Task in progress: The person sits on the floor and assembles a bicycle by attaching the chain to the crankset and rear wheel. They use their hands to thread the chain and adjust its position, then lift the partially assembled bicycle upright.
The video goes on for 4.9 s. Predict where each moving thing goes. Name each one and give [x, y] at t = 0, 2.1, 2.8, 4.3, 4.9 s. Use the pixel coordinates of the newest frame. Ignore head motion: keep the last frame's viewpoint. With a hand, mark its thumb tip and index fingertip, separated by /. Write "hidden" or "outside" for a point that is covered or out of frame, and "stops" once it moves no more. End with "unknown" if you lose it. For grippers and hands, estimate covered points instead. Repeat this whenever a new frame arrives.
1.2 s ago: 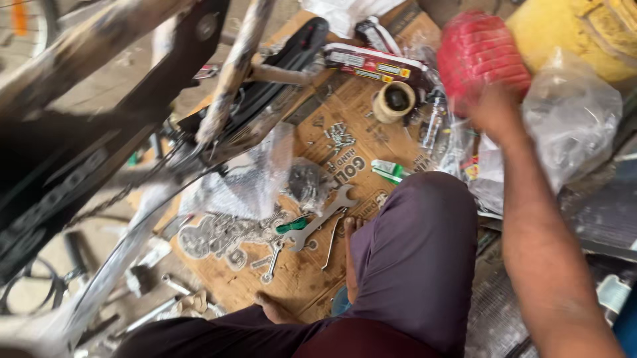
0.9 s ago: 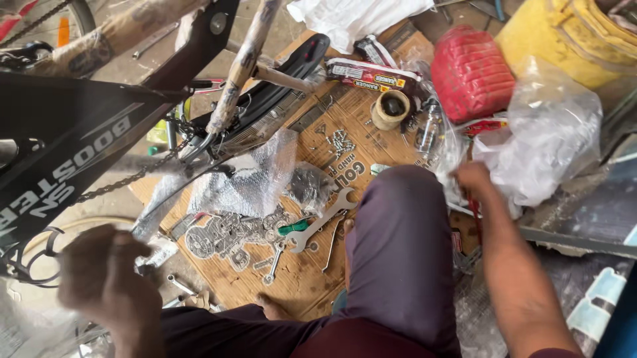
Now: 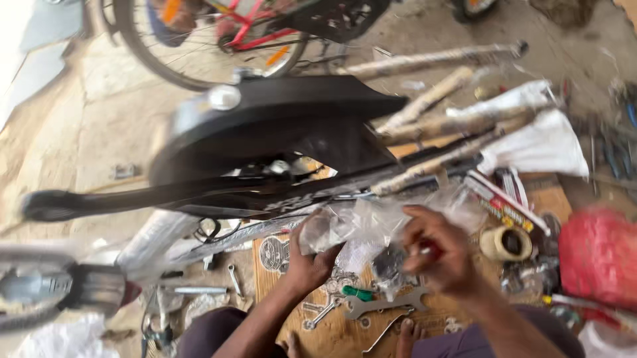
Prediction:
red-handled screwdriver: [428, 251] hidden hidden [351, 287] [366, 278]
clear plastic bag of small bicycle parts: [390, 266] hidden [391, 273] [288, 263] [308, 261]
long strip of clear plastic wrap: [358, 224] [437, 229] [493, 202] [380, 241] [387, 233]
left hand: [346, 241]/[339, 221] [349, 281]/[349, 277] [393, 260]/[403, 244] [301, 248]/[294, 231] [315, 248]/[306, 231]
right hand: [403, 247]/[400, 212] [547, 209]/[548, 203] [475, 201]/[480, 193] [317, 254]/[292, 221] [326, 251]/[317, 211]

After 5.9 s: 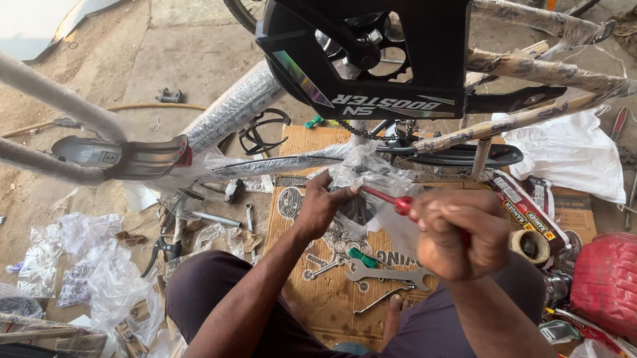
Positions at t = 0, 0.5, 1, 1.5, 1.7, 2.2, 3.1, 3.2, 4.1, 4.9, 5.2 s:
red-handled screwdriver: [400, 204] [360, 205] [357, 204] [355, 195] [373, 215] hidden hidden hidden hidden hidden hidden
clear plastic bag of small bicycle parts: [356, 189] [326, 162] [337, 163] [339, 165] [323, 164] [376, 191] [373, 199] [370, 200] [420, 222] [399, 242] [400, 214]
long strip of clear plastic wrap: [400, 227] [348, 208] [359, 248] [360, 245] [359, 239] [355, 242] [357, 163] [360, 188] [376, 206] [346, 220] [348, 209]
left hand: [355, 188]/[350, 182] [323, 173]/[309, 138] [341, 174]/[325, 139] [347, 180]/[330, 154] [333, 175]/[315, 151] [371, 193]/[362, 171] [358, 167]/[359, 154] [359, 167]/[362, 154] [359, 164]/[363, 153] [331, 159]/[339, 172] [323, 162]/[327, 173]
right hand: [442, 218]/[451, 216] [360, 226]/[364, 201] [363, 215]/[362, 201] [354, 213]/[359, 195] [384, 231]/[386, 223] [385, 182]/[370, 183] [356, 220]/[369, 205] [358, 219]/[370, 205] [408, 235]/[404, 229] [401, 253]/[395, 247] [403, 248]/[398, 254]

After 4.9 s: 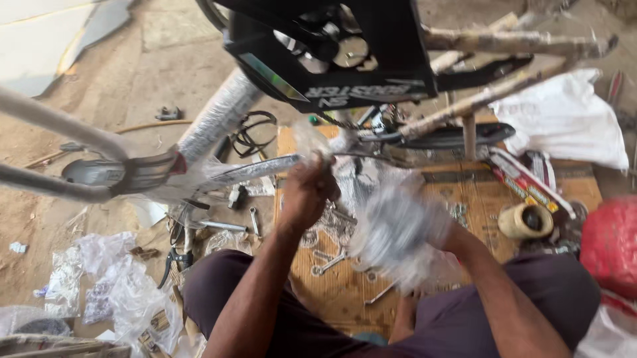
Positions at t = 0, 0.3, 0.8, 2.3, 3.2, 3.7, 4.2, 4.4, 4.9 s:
clear plastic bag of small bicycle parts: [396, 227] [394, 200] [353, 287] [374, 192] [404, 264] [386, 279] [336, 205] [343, 262] hidden
long strip of clear plastic wrap: [343, 211] [344, 200] [392, 244] [396, 248] [352, 226] [345, 218] [373, 231] [371, 220] [354, 210]
left hand: [320, 153]/[329, 165] [311, 157]/[318, 167] [318, 159]/[330, 159] [282, 155]/[301, 189] [315, 178]/[308, 174] [311, 188]/[306, 181] [324, 177]/[314, 178] [356, 188]/[349, 205] [355, 198]/[348, 204]
right hand: [402, 238]/[396, 233] [403, 234]/[399, 240] [413, 243]/[410, 241] [441, 271]/[433, 267] [479, 243]/[477, 237] [415, 286]/[414, 283] [397, 252]/[395, 251] [396, 223]/[392, 224] [358, 231]/[358, 233]

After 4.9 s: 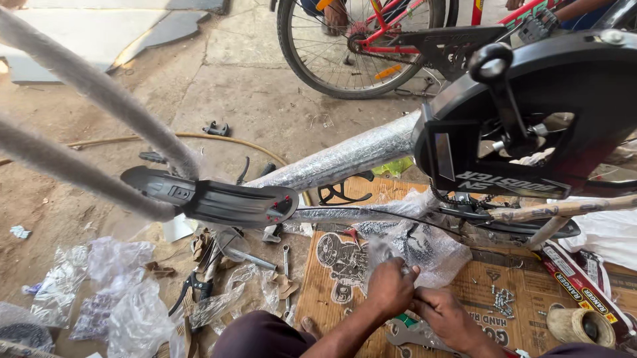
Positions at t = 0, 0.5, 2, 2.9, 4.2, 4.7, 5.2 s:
clear plastic bag of small bicycle parts: hidden hidden [382, 306] [392, 309] [388, 308] [349, 272] [340, 248]
long strip of clear plastic wrap: [410, 278] [406, 284] [392, 293] [398, 300] [391, 272] [350, 243] [347, 221]
left hand: [417, 268]/[404, 271] [409, 273]/[398, 278] [298, 247]/[292, 247] [278, 260]/[261, 266] [385, 268]/[385, 267] [349, 208]/[345, 210] [361, 203]/[348, 200]
right hand: [412, 303]/[409, 304] [410, 295]/[408, 289] [398, 303]/[397, 294] [405, 310]/[401, 303] [391, 281]/[389, 262] [339, 230]/[340, 243] [347, 195]/[343, 193]

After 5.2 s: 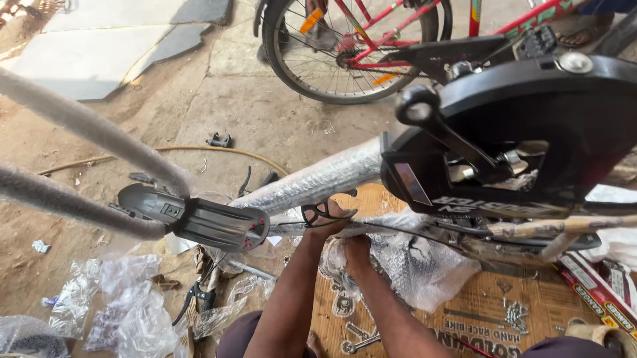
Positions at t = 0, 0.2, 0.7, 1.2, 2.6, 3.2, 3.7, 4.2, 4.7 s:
clear plastic bag of small bicycle parts: [336, 263] [339, 262] [357, 269] [356, 268] [352, 256] [356, 251] [353, 242] [349, 250] [350, 244]
long strip of clear plastic wrap: [343, 235] [345, 234] [368, 253] [353, 229] [352, 233] [356, 225] [350, 226] [346, 229] [340, 221]
left hand: [358, 215]/[346, 211] [354, 212]/[345, 212] [361, 211]/[352, 217] [360, 242]/[353, 238] [350, 240]/[353, 247] [354, 225]/[352, 228] [331, 232]/[331, 237] [345, 236]/[349, 238] [334, 222]/[327, 224]
right hand: [340, 209]/[337, 207] [332, 217]/[332, 212] [373, 269]/[374, 259] [368, 245]/[355, 239] [355, 243]/[346, 215] [361, 227]/[361, 227] [375, 219]/[382, 229] [355, 239]/[353, 243] [341, 212]/[338, 210]

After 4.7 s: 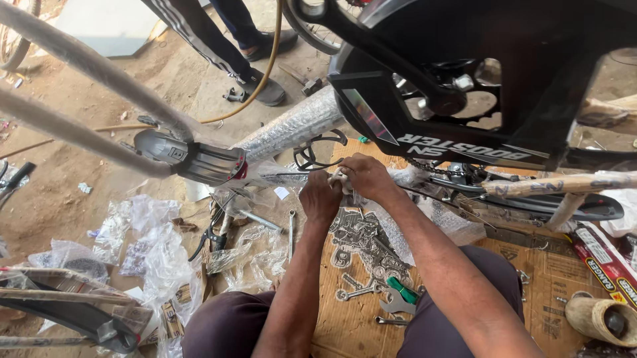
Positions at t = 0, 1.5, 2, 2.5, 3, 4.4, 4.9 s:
clear plastic bag of small bicycle parts: [348, 199] [352, 204] [358, 203] [355, 201] [337, 193] [341, 199] [354, 206]
long strip of clear plastic wrap: [339, 176] [348, 185] [352, 179] [349, 179] [351, 182] [355, 192] [349, 183]
left hand: [336, 178]/[329, 179] [352, 186]/[354, 183] [352, 184]/[357, 177] [349, 183]/[354, 175] [352, 199]/[347, 202] [361, 209]/[358, 211] [350, 193]/[345, 197]
right hand: [338, 165]/[337, 164] [348, 183]/[348, 178] [349, 177]/[362, 180] [348, 180]/[350, 176] [351, 163]/[357, 169] [347, 164]/[352, 166] [346, 176]/[351, 166]

